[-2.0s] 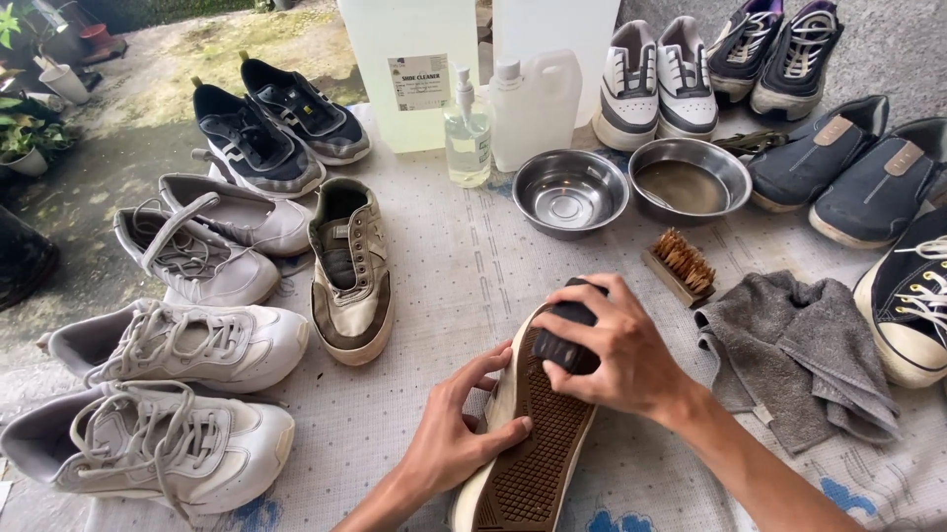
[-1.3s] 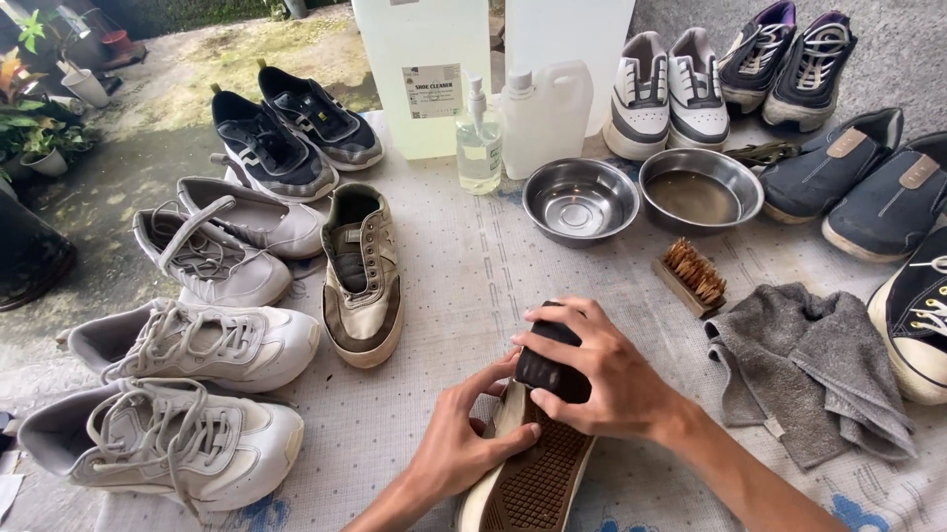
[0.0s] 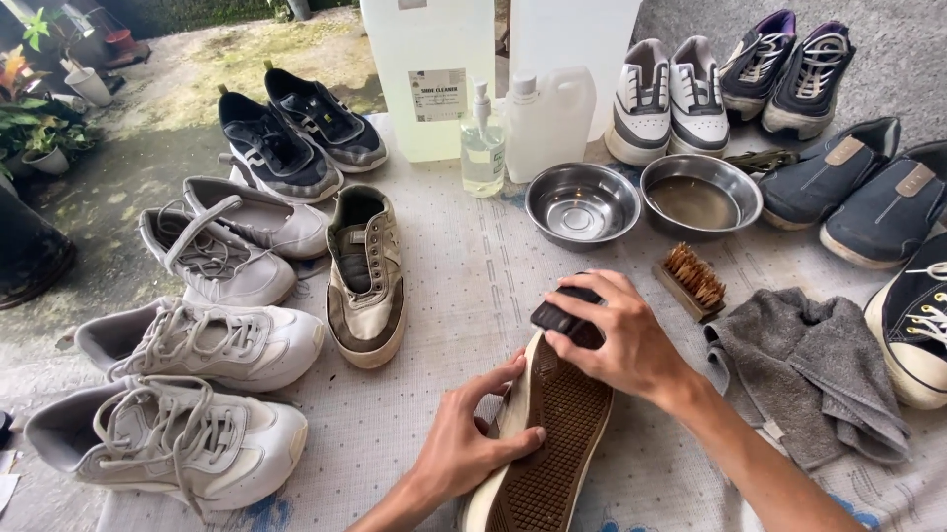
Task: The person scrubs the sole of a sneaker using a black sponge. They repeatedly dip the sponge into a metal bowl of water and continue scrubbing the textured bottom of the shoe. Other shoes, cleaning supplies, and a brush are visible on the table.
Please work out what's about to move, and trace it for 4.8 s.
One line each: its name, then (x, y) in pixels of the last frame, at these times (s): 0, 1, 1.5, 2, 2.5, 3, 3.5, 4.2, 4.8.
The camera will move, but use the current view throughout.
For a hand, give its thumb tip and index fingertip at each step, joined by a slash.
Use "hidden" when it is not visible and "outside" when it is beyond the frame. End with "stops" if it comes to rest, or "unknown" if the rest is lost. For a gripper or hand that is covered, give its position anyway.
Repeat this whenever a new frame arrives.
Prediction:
black scrubbing sponge: (570, 316) (570, 310) (558, 330) (561, 324) (562, 318) (565, 312) (560, 333) (563, 316) (561, 336)
right hand: (547, 337)/(551, 297) (549, 327)/(555, 295) (540, 358)/(531, 319) (544, 347)/(536, 311) (544, 342)/(537, 307) (546, 336)/(545, 302) (548, 364)/(533, 323) (544, 343)/(542, 303) (548, 369)/(533, 323)

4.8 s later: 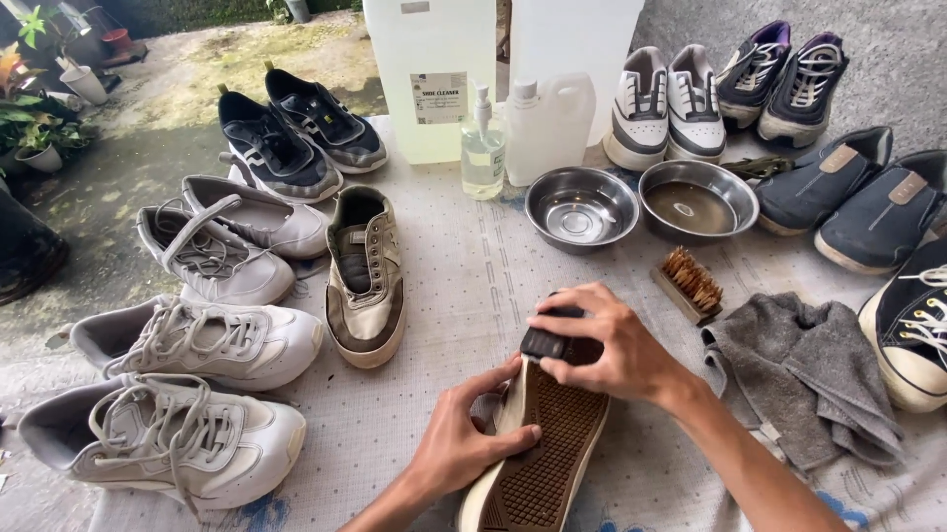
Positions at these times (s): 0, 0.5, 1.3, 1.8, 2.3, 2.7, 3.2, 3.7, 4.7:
sneaker with brown textured sole: (543, 436) (542, 434) (501, 415) (516, 373) (497, 399) stops
black scrubbing sponge: (558, 338) (562, 329) (611, 299) (633, 321) (593, 345) (588, 354) (596, 342) (594, 340) (596, 348)
left hand: (536, 439)/(519, 363) (535, 438)/(519, 367) (491, 408)/(495, 334) (487, 395)/(503, 366) (521, 445)/(522, 390) stops
right hand: (546, 371)/(530, 326) (543, 353)/(540, 314) (613, 320)/(585, 285) (618, 367)/(614, 313) (577, 394)/(576, 339) (571, 404)/(564, 351) (580, 379)/(573, 343) (578, 379)/(571, 344) (577, 391)/(571, 348)

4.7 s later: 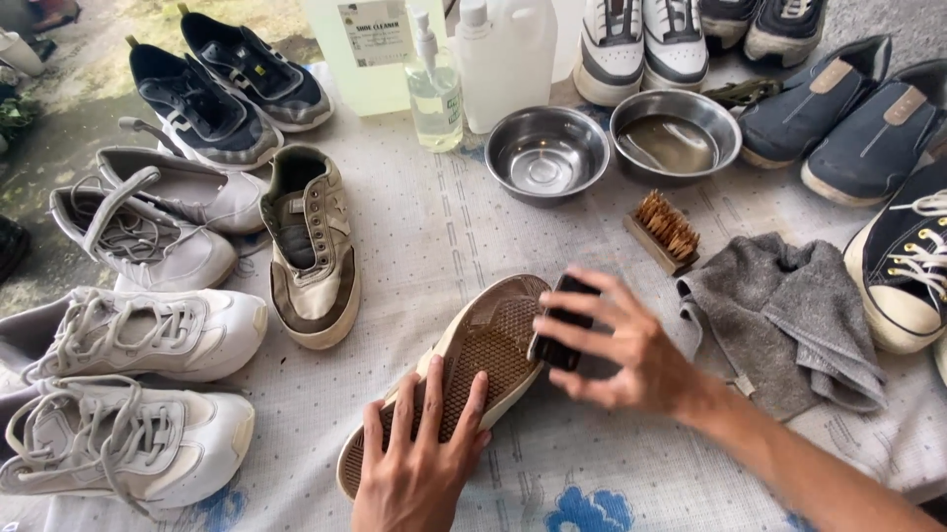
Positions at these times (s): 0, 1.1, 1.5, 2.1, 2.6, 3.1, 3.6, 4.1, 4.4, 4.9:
right hand: (544, 374)/(532, 325) (546, 367)/(538, 320) (547, 380)/(535, 334) (541, 385)/(527, 343) (548, 375)/(536, 337) (546, 389)/(529, 346) (546, 374)/(531, 339) (554, 373)/(541, 328) (552, 385)/(536, 340) (553, 391)/(535, 343)

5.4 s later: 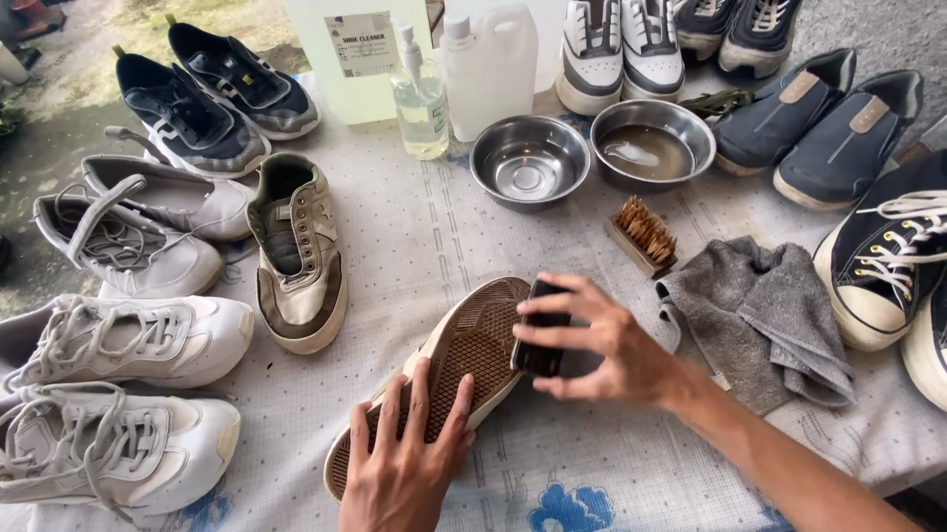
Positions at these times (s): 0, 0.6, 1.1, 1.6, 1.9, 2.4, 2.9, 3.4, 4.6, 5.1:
black scrubbing sponge: (542, 328) (545, 319) (545, 319) (543, 322) (546, 317) (544, 323) (544, 328) (543, 337) (552, 319) (605, 269)
right hand: (533, 388)/(515, 339) (535, 367)/(520, 340) (550, 375)/(526, 330) (530, 375)/(514, 337) (526, 362)/(514, 320) (530, 373)/(515, 331) (537, 386)/(518, 339) (537, 405)/(518, 357) (550, 379)/(530, 321) (602, 307)/(592, 249)

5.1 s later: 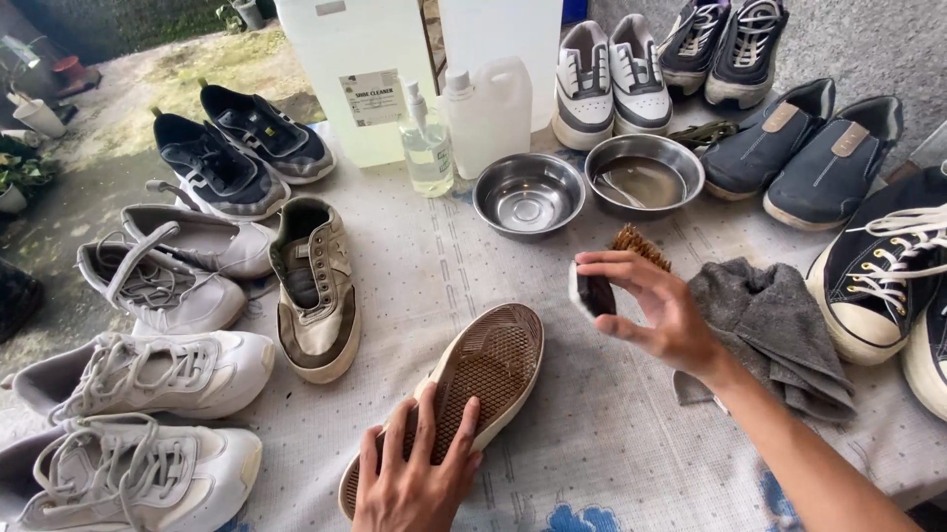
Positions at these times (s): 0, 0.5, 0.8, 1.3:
sneaker with brown textured sole: (447, 415) (449, 373) stops
black scrubbing sponge: (593, 291) (575, 322) (564, 325) (557, 341)
left hand: (473, 451)/(473, 400) (431, 434)/(456, 377) stops
right hand: (592, 327)/(581, 273) (566, 366)/(554, 321) (552, 369)/(542, 324) (551, 394)/(537, 353)

